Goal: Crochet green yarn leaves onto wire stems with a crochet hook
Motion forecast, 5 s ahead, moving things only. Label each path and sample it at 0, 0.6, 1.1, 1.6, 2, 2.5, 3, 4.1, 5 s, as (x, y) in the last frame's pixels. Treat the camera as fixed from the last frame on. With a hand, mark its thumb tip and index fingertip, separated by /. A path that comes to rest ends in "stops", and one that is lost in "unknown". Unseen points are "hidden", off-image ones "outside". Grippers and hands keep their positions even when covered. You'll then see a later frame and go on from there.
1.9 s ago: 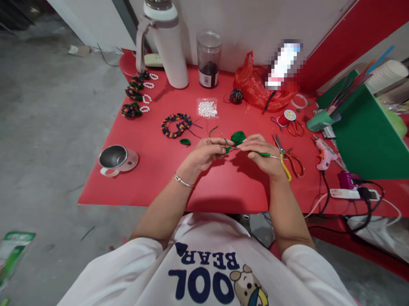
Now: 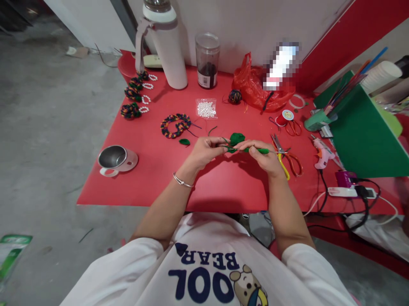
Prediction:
green-handled crochet hook: (254, 150) (240, 159) (251, 155) (255, 150) (257, 152) (252, 149) (253, 148) (247, 155) (249, 149)
left hand: (230, 151)/(231, 144) (229, 145)/(228, 139) (229, 151)/(229, 146) (229, 150)/(230, 144) (227, 150)/(230, 142) (230, 147)/(231, 139) (231, 146)/(229, 137) (232, 145)/(229, 133) (236, 147)/(233, 137)
right hand: (248, 149)/(240, 151) (230, 158)/(227, 148) (242, 153)/(235, 155) (250, 145)/(242, 149) (248, 147)/(240, 151) (252, 143)/(241, 146) (253, 141)/(243, 145) (235, 153)/(231, 146) (242, 147)/(236, 143)

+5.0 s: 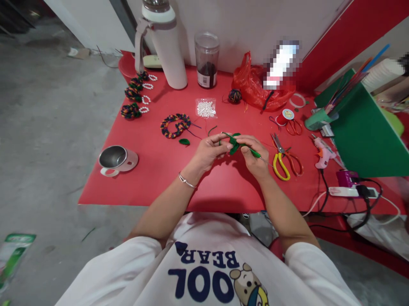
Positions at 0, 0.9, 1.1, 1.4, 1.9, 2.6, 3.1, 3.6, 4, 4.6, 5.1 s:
left hand: (236, 146)/(232, 136) (235, 144)/(233, 134) (231, 136)/(233, 135) (236, 144)/(235, 137) (236, 142)/(234, 138) (236, 142)/(237, 137) (237, 144)/(236, 145) (233, 143)/(233, 138) (236, 145)/(237, 144) (236, 148)/(233, 137) (231, 149)/(231, 139)

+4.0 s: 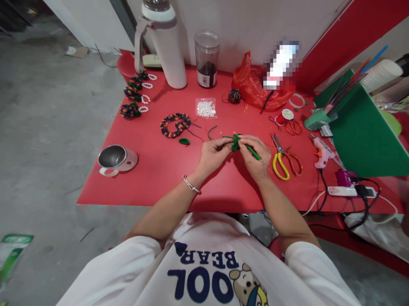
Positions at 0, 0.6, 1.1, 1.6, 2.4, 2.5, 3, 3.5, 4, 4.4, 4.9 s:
green-handled crochet hook: (247, 148) (250, 148) (251, 148) (251, 151) (250, 153) (256, 151) (242, 155) (253, 150) (255, 149) (245, 158) (244, 155)
left hand: (236, 145)/(237, 143) (236, 148)/(233, 137) (231, 149)/(231, 139) (225, 147)/(229, 140) (227, 147)/(228, 142) (230, 147)/(229, 142) (233, 145)/(230, 133) (227, 146)/(229, 138) (227, 147)/(229, 140) (233, 145)/(230, 134) (234, 147)/(234, 138)
right hand: (241, 144)/(238, 142) (240, 145)/(239, 142) (241, 146)/(239, 144) (238, 149)/(235, 149) (238, 152)/(235, 153) (241, 149)/(237, 150) (233, 151)/(230, 147) (240, 150)/(238, 147) (243, 149)/(239, 149) (232, 151)/(229, 147) (234, 151)/(232, 146)

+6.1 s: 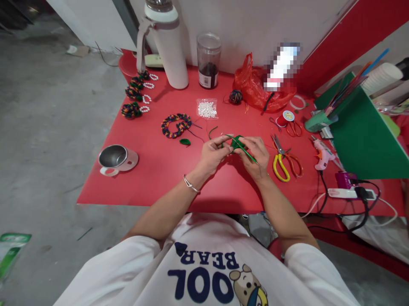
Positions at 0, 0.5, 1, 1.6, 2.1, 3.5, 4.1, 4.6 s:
green-handled crochet hook: (245, 151) (247, 152) (254, 150) (257, 152) (255, 150) (256, 150) (246, 158) (256, 149)
left hand: (235, 148)/(235, 137) (236, 149)/(236, 138) (230, 152)/(234, 141) (228, 154)/(234, 146) (236, 149)/(234, 140) (232, 152)/(234, 143) (239, 149)/(235, 142) (235, 153)/(234, 149)
right hand: (235, 150)/(237, 140) (236, 151)/(236, 143) (240, 152)/(239, 148) (242, 151)/(241, 151) (243, 150)/(241, 148) (245, 152)/(241, 150) (235, 151)/(232, 146) (248, 147)/(242, 148)

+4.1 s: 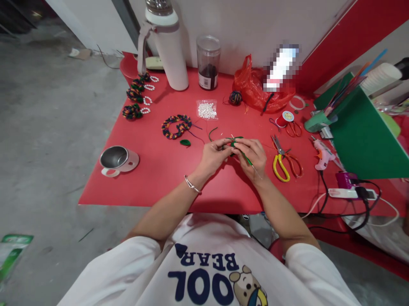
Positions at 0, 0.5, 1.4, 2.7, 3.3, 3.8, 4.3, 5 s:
green-handled crochet hook: (246, 158) (255, 149) (253, 153) (249, 156) (252, 155) (256, 151) (250, 155) (250, 156)
green crocheted leaf piece: (233, 145) (233, 152) (231, 151) (229, 150) (229, 150) (232, 149) (227, 153) (231, 151)
left hand: (238, 150)/(235, 143) (234, 154)/(234, 149) (228, 150)/(230, 147) (228, 151)/(229, 148) (228, 151)/(231, 149) (230, 149)/(231, 147) (239, 146)/(230, 152) (238, 146)/(232, 145)
right hand: (234, 151)/(232, 147) (247, 148)/(242, 149) (240, 151)/(237, 153) (237, 155)/(234, 156) (240, 151)/(236, 153) (248, 145)/(243, 149) (236, 152)/(233, 154) (237, 152)/(234, 154)

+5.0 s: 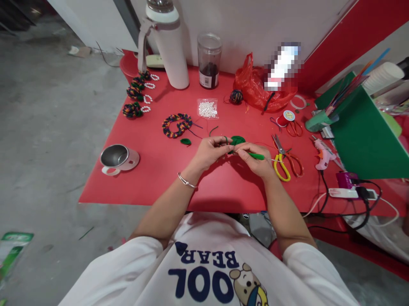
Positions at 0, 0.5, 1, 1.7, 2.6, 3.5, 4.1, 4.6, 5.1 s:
green-handled crochet hook: (251, 155) (250, 154) (249, 156) (254, 153) (245, 157) (261, 152) (249, 154) (256, 151) (262, 152)
right hand: (238, 151)/(235, 154) (237, 151)/(234, 154) (237, 152)/(233, 155) (241, 150)/(237, 148) (233, 154)/(232, 146) (245, 154)/(241, 150) (237, 151)/(233, 147) (244, 154)/(239, 148) (248, 155)/(244, 151)

